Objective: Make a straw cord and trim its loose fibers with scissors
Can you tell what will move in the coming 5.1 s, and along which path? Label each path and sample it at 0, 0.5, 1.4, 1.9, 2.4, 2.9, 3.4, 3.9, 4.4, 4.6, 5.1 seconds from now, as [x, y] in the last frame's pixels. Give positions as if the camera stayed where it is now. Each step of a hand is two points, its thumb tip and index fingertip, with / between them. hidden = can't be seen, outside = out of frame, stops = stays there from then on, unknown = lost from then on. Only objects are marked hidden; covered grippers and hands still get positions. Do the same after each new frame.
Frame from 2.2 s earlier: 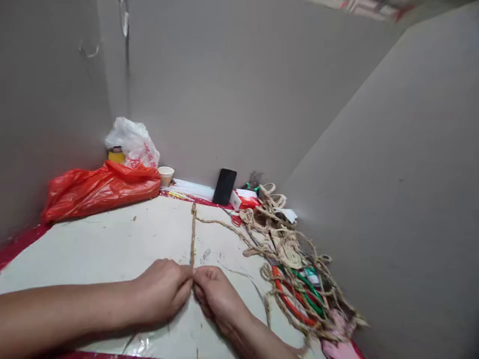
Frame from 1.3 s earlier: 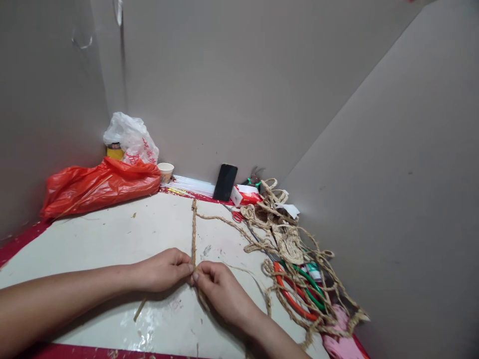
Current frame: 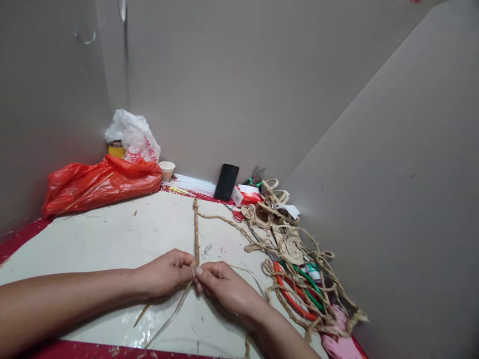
left hand: [206, 273]/[196, 285] [188, 289]/[183, 295] [194, 274]/[190, 288] [194, 276]/[188, 289] [202, 275]/[192, 282] [193, 276]/[185, 290] [186, 320]/[179, 329] [197, 273]/[193, 285] [194, 278]/[187, 290] [196, 278]/[188, 289] [203, 277]/[192, 282]
right hand: [193, 268]/[201, 292] [191, 268]/[205, 293] [195, 277]/[193, 291] [198, 283]/[198, 302] [200, 265]/[200, 276] [194, 270]/[203, 291] [190, 273]/[193, 290] [194, 272]/[194, 288] [201, 281]/[205, 300] [198, 291]/[201, 314] [205, 284]/[216, 308]

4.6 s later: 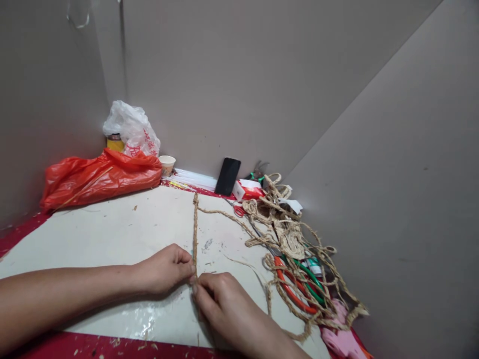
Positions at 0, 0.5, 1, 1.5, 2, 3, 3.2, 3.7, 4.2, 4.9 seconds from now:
left hand: [196, 272]/[189, 283] [203, 272]/[192, 276] [198, 276]/[190, 285] [186, 284]/[187, 288] [192, 257]/[191, 263] [194, 277]/[187, 287] [194, 277]/[185, 286] [193, 276]/[186, 284] [200, 277]/[188, 285] [198, 279]/[189, 287]
right hand: [198, 285]/[201, 307] [205, 278]/[217, 302] [195, 269]/[205, 285] [195, 274]/[208, 290] [194, 271]/[198, 282] [205, 279]/[207, 297] [201, 281]/[202, 293] [201, 283]/[201, 292] [194, 302]/[196, 319] [195, 265]/[211, 284]

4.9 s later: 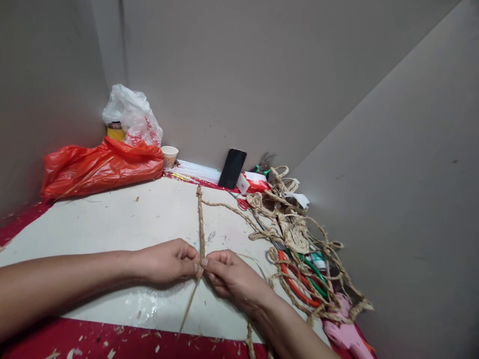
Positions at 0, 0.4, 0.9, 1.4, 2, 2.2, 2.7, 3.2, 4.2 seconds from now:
left hand: [202, 271]/[193, 279] [190, 299]/[195, 303] [197, 254]/[201, 251] [201, 267]/[197, 282] [202, 271]/[190, 278] [203, 269]/[193, 282] [204, 273]/[194, 273] [202, 274]/[190, 277] [200, 271]/[213, 275]
right hand: [199, 258]/[215, 276] [190, 263]/[202, 292] [194, 263]/[196, 279] [199, 268]/[198, 283] [203, 275]/[211, 296] [199, 277]/[208, 301] [209, 274]/[213, 290] [201, 267]/[211, 290] [205, 269]/[206, 287]

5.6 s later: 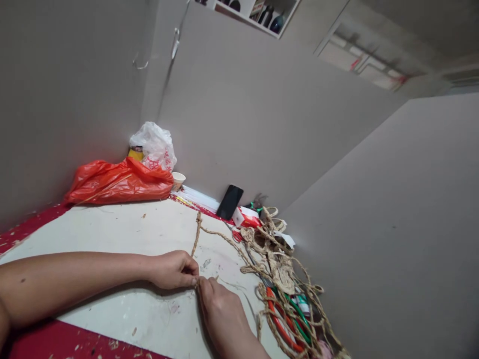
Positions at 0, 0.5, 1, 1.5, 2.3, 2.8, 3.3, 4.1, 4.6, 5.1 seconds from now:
small red-handled scissors: [236, 235] [236, 235] [236, 235] [236, 235] [236, 235] [236, 235] [236, 235] [236, 235] [236, 231] [245, 224]
left hand: [195, 285]/[193, 289] [191, 285]/[189, 292] [195, 275]/[192, 281] [202, 277]/[195, 283] [204, 258]/[199, 269] [197, 265]/[192, 272] [201, 256]/[193, 262] stops
right hand: [210, 295]/[199, 289] [209, 300]/[200, 294] [197, 275]/[203, 285] [211, 276]/[217, 285] [209, 259]/[215, 267] [237, 287]/[234, 281] [297, 321]/[290, 318] [351, 323]/[341, 325] [239, 234]/[241, 231] unknown

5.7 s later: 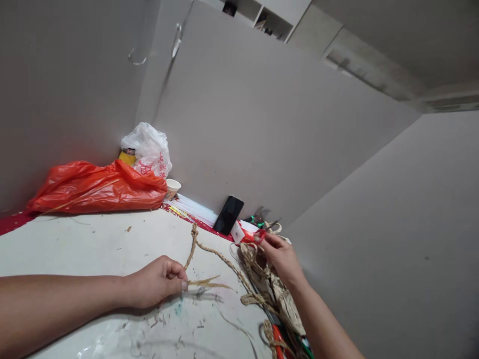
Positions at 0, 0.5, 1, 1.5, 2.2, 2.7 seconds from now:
small red-handled scissors: [262, 234] [244, 309] [206, 311] [199, 312] [200, 317] outside
left hand: [192, 288]/[183, 291] [190, 272]/[184, 278] [190, 267]/[184, 274] [194, 280]/[189, 286] [192, 286]/[188, 292] [192, 273]/[185, 280]
right hand: [254, 236]/[252, 238] [237, 323]/[232, 313] [196, 327]/[211, 340] [194, 323]/[208, 338] [195, 327]/[214, 349] outside

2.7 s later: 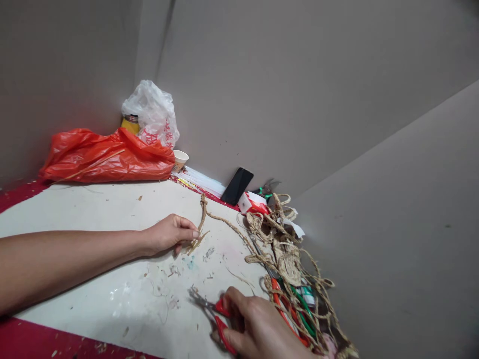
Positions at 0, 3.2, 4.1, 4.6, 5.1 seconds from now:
braided straw cord: [202, 220] [211, 228] [212, 225] stops
small red-handled scissors: [216, 312] [240, 249] stops
right hand: [228, 325]/[233, 321] outside outside outside unknown

